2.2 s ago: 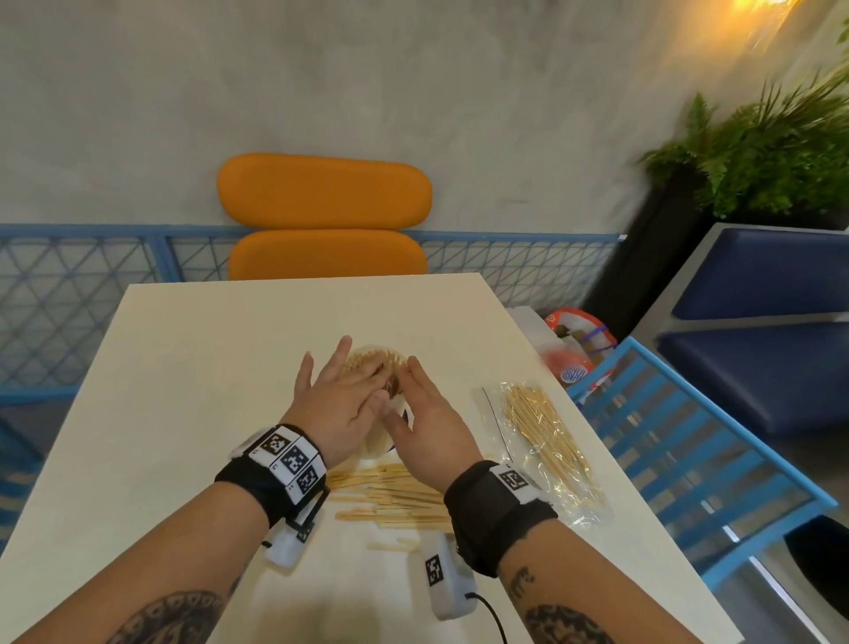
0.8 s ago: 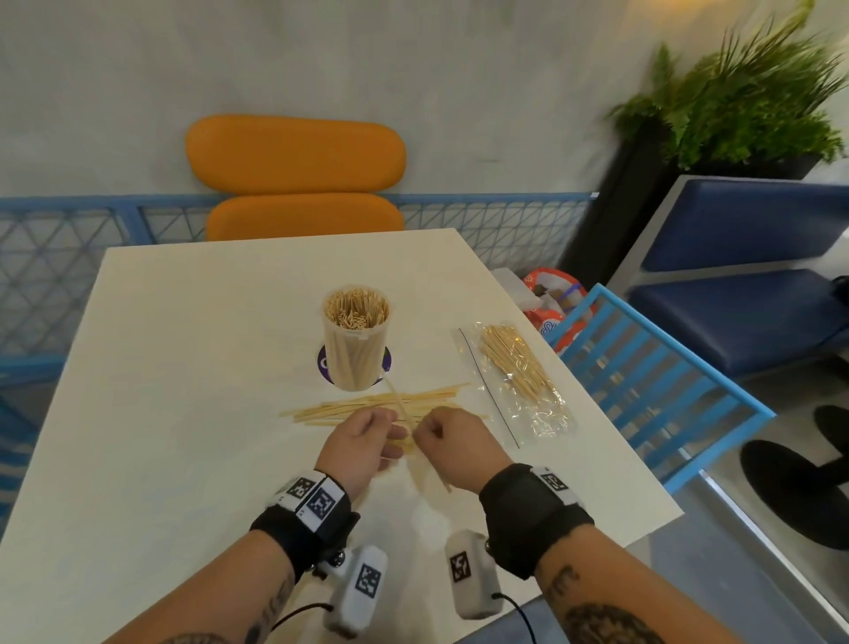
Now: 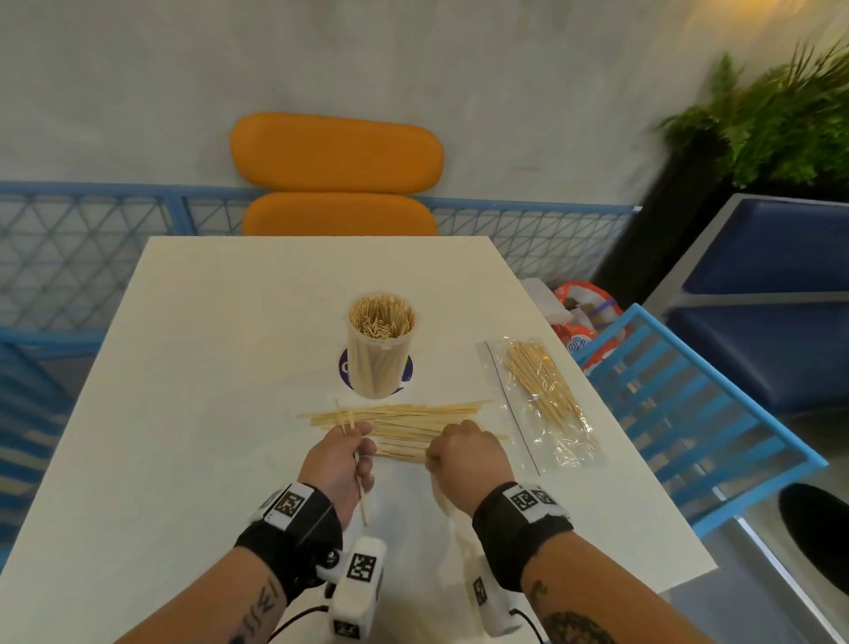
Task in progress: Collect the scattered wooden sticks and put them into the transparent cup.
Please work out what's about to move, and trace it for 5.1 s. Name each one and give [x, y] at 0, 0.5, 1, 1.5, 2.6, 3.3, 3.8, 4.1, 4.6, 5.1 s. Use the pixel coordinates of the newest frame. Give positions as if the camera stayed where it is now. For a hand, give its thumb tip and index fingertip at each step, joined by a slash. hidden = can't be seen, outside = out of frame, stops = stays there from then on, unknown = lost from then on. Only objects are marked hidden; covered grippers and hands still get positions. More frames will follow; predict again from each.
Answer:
bunch of wooden sticks: [357, 471] [392, 445] [402, 452] [353, 452] [414, 436] [414, 386] [406, 350] [378, 279] [389, 289] hidden
left hand: [354, 440]/[370, 431] [395, 415]/[410, 416] [406, 413]/[427, 420] [357, 417]/[372, 425] [426, 416]/[437, 426] [413, 346]/[428, 352] [404, 324]/[409, 278] [371, 245]/[383, 219] [384, 256]/[393, 241] [390, 299]/[403, 291]
right hand: [433, 453]/[429, 456] [446, 413]/[444, 422] [437, 424]/[432, 434] [441, 451]/[437, 454] [437, 360]/[449, 334] [446, 391]/[402, 432] [419, 373]/[407, 396] [406, 311]/[391, 318] [373, 349]/[416, 293] [382, 343]/[417, 298]

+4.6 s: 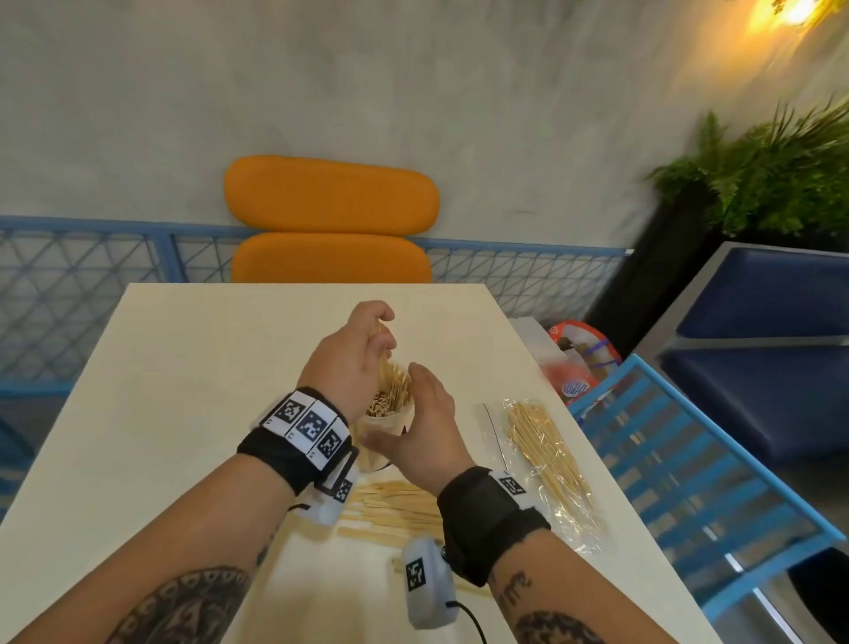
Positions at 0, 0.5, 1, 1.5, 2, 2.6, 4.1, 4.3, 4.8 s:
bunch of wooden sticks: hidden hidden hidden hidden [425, 571] [355, 541] [318, 542] [317, 546] [391, 546]
left hand: [378, 331]/[389, 315] [384, 376]/[398, 362] [388, 398]/[394, 366] [330, 489]/[337, 450] [368, 536]/[381, 526] [341, 506]/[360, 517] [313, 503]/[331, 520] [316, 507]/[332, 522] [397, 507]/[417, 509]
right hand: [364, 431]/[413, 364] [374, 422]/[412, 368] [379, 434]/[417, 369] [440, 581]/[445, 555] [452, 583]/[454, 582] [418, 514]/[416, 498] [417, 551]/[416, 548] [421, 549]/[424, 546] [431, 513]/[428, 525]

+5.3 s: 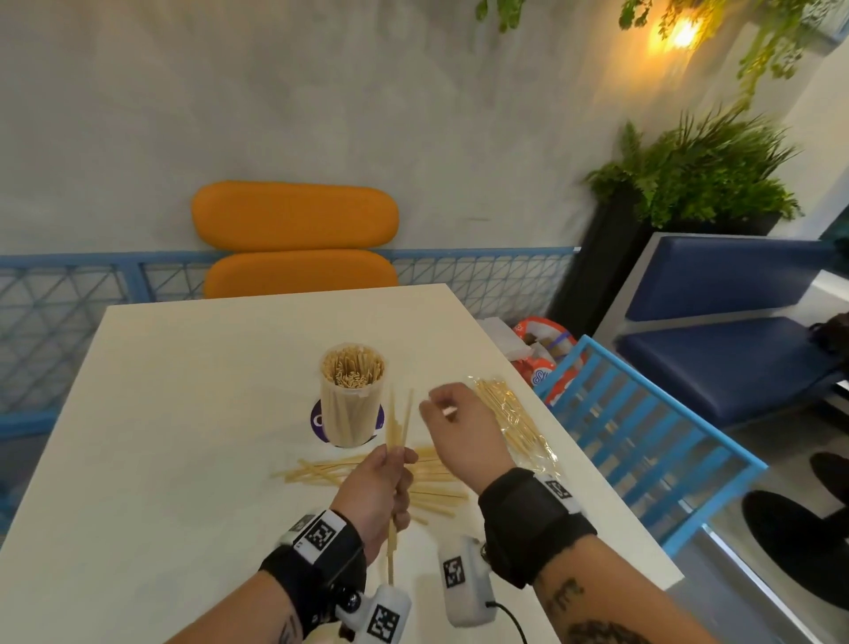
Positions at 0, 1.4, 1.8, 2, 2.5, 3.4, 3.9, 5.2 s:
bunch of wooden sticks: [394, 478] [378, 429] [390, 428] [398, 421] [347, 326] hidden hidden hidden
left hand: [398, 449]/[415, 463] [379, 406]/[343, 350] [385, 399]/[380, 362] [393, 398]/[399, 372] [330, 306]/[339, 277] [359, 358]/[376, 345] [354, 366]/[363, 353] [327, 485]/[340, 472]
right hand: [425, 400]/[427, 395] [397, 462]/[379, 442] [407, 453]/[404, 475] [414, 443]/[407, 464] [399, 374]/[388, 366] [364, 404]/[388, 348] [379, 408]/[372, 354] [437, 487]/[428, 475]

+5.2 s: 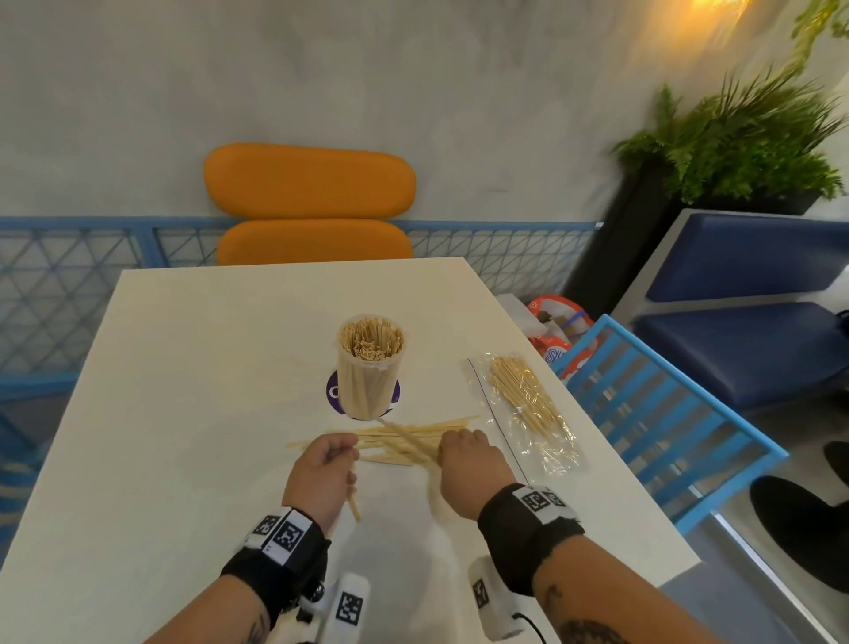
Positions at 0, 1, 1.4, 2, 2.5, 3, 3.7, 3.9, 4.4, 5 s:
bunch of wooden sticks: [349, 491] [408, 453] [405, 450] [343, 461] [391, 468] [335, 474] [406, 445] [404, 456] [381, 457] [382, 385]
left hand: [344, 457]/[357, 444] [407, 463]/[410, 481] [409, 463]/[415, 468] [350, 458]/[362, 458] [393, 458]/[411, 459] [341, 459]/[354, 468] [409, 427]/[427, 445] [410, 444]/[422, 460] [388, 426]/[401, 440] [381, 366]/[360, 317]
right hand: [454, 463]/[445, 450] [420, 373]/[413, 368] [421, 386]/[405, 388] [435, 455]/[432, 459] [398, 471]/[403, 470] [442, 457]/[434, 460] [415, 454]/[422, 465] [425, 405]/[434, 394] [410, 395]/[397, 383] [398, 416]/[395, 437]

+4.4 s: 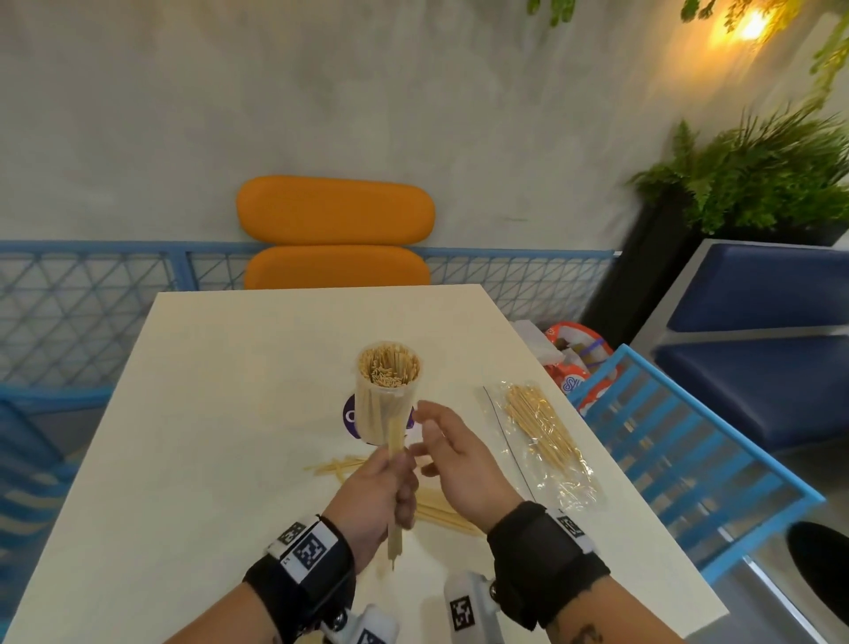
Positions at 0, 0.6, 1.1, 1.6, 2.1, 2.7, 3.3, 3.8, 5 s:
bunch of wooden sticks: [395, 485] [398, 412] [399, 349] [397, 340] hidden hidden hidden hidden hidden
bunch of wooden sticks: hidden hidden hidden hidden hidden hidden [397, 506] [344, 526] [320, 508]
left hand: [403, 453]/[415, 467] [398, 393]/[379, 345] [398, 332]/[408, 306] [393, 320]/[400, 304] [399, 359]/[411, 351] [334, 425]/[343, 405] [383, 477]/[402, 484] [329, 487]/[348, 493] [310, 483]/[323, 483]
right hand: [426, 423]/[413, 410] [413, 443]/[410, 465] [413, 391]/[410, 379] [418, 391]/[428, 357] [434, 410]/[432, 354] [479, 480]/[473, 485] [406, 498]/[404, 515] [451, 499]/[443, 499] [440, 507]/[438, 510]

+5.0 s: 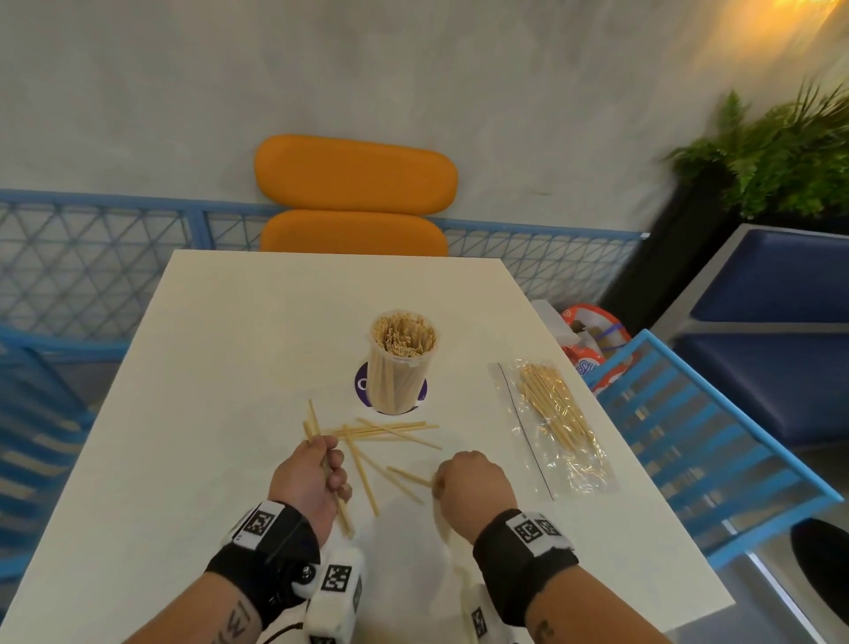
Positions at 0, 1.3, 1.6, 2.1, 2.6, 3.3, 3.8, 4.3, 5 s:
bunch of wooden sticks: [329, 471] [417, 476] [419, 475] [411, 403] [409, 366] [405, 283] hidden hidden hidden
left hand: [320, 447]/[334, 448] [431, 442]/[443, 460] [438, 426]/[445, 440] [406, 377]/[417, 367] [406, 352]/[416, 320] [400, 257]/[408, 229] [409, 313]/[429, 316] [409, 327]/[410, 306] [345, 469]/[352, 463]
right hand: [449, 479]/[446, 481] [441, 384]/[444, 368] [440, 387]/[420, 396] [424, 441]/[417, 461] [419, 392]/[411, 412] [434, 357]/[442, 331] [420, 370]/[423, 319] [428, 376]/[411, 320] [398, 451]/[399, 440]

